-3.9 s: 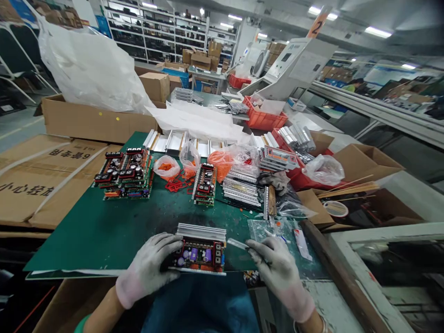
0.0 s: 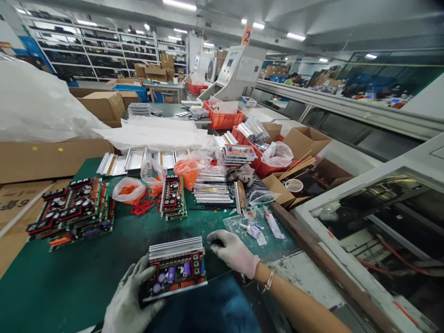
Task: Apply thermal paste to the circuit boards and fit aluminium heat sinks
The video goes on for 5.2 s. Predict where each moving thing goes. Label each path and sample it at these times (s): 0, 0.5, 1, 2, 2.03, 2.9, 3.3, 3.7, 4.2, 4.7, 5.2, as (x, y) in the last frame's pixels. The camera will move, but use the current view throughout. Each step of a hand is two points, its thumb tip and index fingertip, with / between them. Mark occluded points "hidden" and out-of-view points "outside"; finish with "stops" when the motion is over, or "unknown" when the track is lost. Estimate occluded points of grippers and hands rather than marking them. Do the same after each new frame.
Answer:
left hand: (154, 290)/(152, 269) (156, 289)/(152, 270) (157, 288)/(152, 269) (155, 289)/(153, 269) (155, 289)/(153, 269) (208, 277)/(203, 247) (205, 270)/(204, 247) (208, 272)/(204, 248) (205, 274)/(205, 249) (204, 274)/(206, 247) (154, 286)/(159, 258)
right hand: (214, 245)/(207, 241) (210, 249)/(205, 249) (206, 246)/(206, 249) (206, 247)/(202, 249) (206, 247)/(202, 249) (213, 247)/(206, 246) (209, 249)/(205, 249) (209, 245)/(203, 246) (209, 245)/(204, 246) (207, 246)/(203, 247) (204, 248)/(201, 246)

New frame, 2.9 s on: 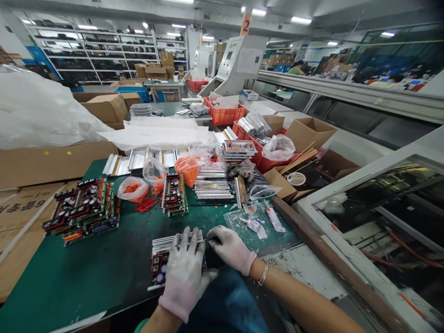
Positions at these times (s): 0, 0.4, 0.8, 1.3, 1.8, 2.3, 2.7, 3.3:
left hand: (208, 269)/(204, 241) (206, 262)/(205, 241) (208, 265)/(205, 243) (206, 266)/(206, 243) (205, 267)/(207, 241) (158, 278)/(162, 252) (154, 287)/(155, 263) (155, 289)/(156, 264)
right hand: (213, 242)/(206, 240) (209, 243)/(205, 243) (209, 239)/(204, 240) (209, 239)/(205, 241) (208, 241)/(204, 242) (204, 242)/(202, 240) (209, 241)/(209, 241) (208, 239)/(209, 244)

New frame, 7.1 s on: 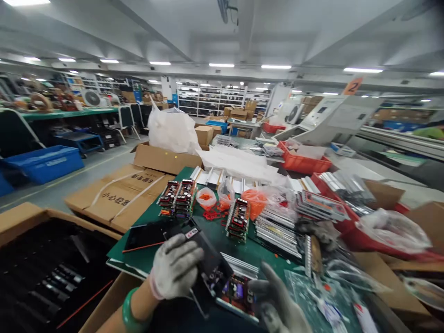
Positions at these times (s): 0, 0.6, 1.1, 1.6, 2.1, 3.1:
circuit board with aluminium heat sinks: (238, 289) (238, 261) (237, 259) (237, 265) (238, 266) (265, 286)
black cover with white label: (205, 259) (236, 284) (233, 278) (233, 284) (231, 284) (256, 308)
left hand: (187, 261)/(201, 261) (221, 307)/(220, 248) (208, 281)/(222, 257) (216, 307)/(226, 268) (209, 304)/(220, 250) (250, 331)/(239, 262)
right hand: (263, 303)/(261, 267) (261, 287)/(255, 266) (252, 287)/(256, 266) (249, 319)/(243, 288) (252, 319)/(245, 291) (270, 316)/(268, 302)

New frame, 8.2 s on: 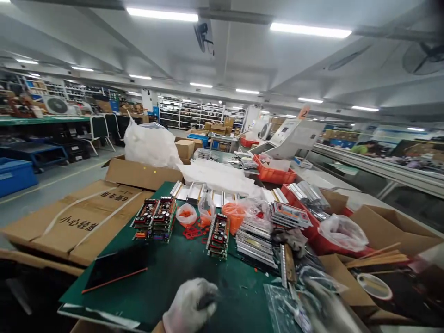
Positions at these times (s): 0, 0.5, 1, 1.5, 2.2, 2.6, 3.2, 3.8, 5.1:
red and black circuit board: (219, 232) (220, 227) (228, 294) (226, 327) outside outside outside outside outside
white thermal paste tube: (336, 311) (336, 311) (338, 324) (358, 329) (269, 307) (266, 306) (244, 310) (243, 311) (294, 322)
left hand: (208, 303)/(216, 291) (216, 241)/(222, 231) (225, 327)/(231, 321) outside outside/(218, 321) outside/(220, 329) outside outside outside
right hand: (286, 285)/(284, 273) (264, 304)/(267, 320) outside outside (276, 300)/(276, 293) (274, 297)/(273, 290) (243, 313)/(240, 302) (255, 310)/(245, 304) outside

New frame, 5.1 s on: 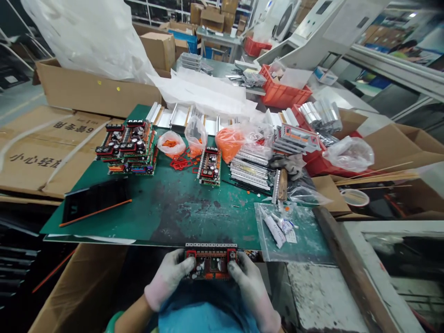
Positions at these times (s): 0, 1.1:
left hand: (196, 258)/(202, 253) (199, 271)/(201, 255)
right hand: (230, 260)/(225, 255) (233, 274)/(226, 254)

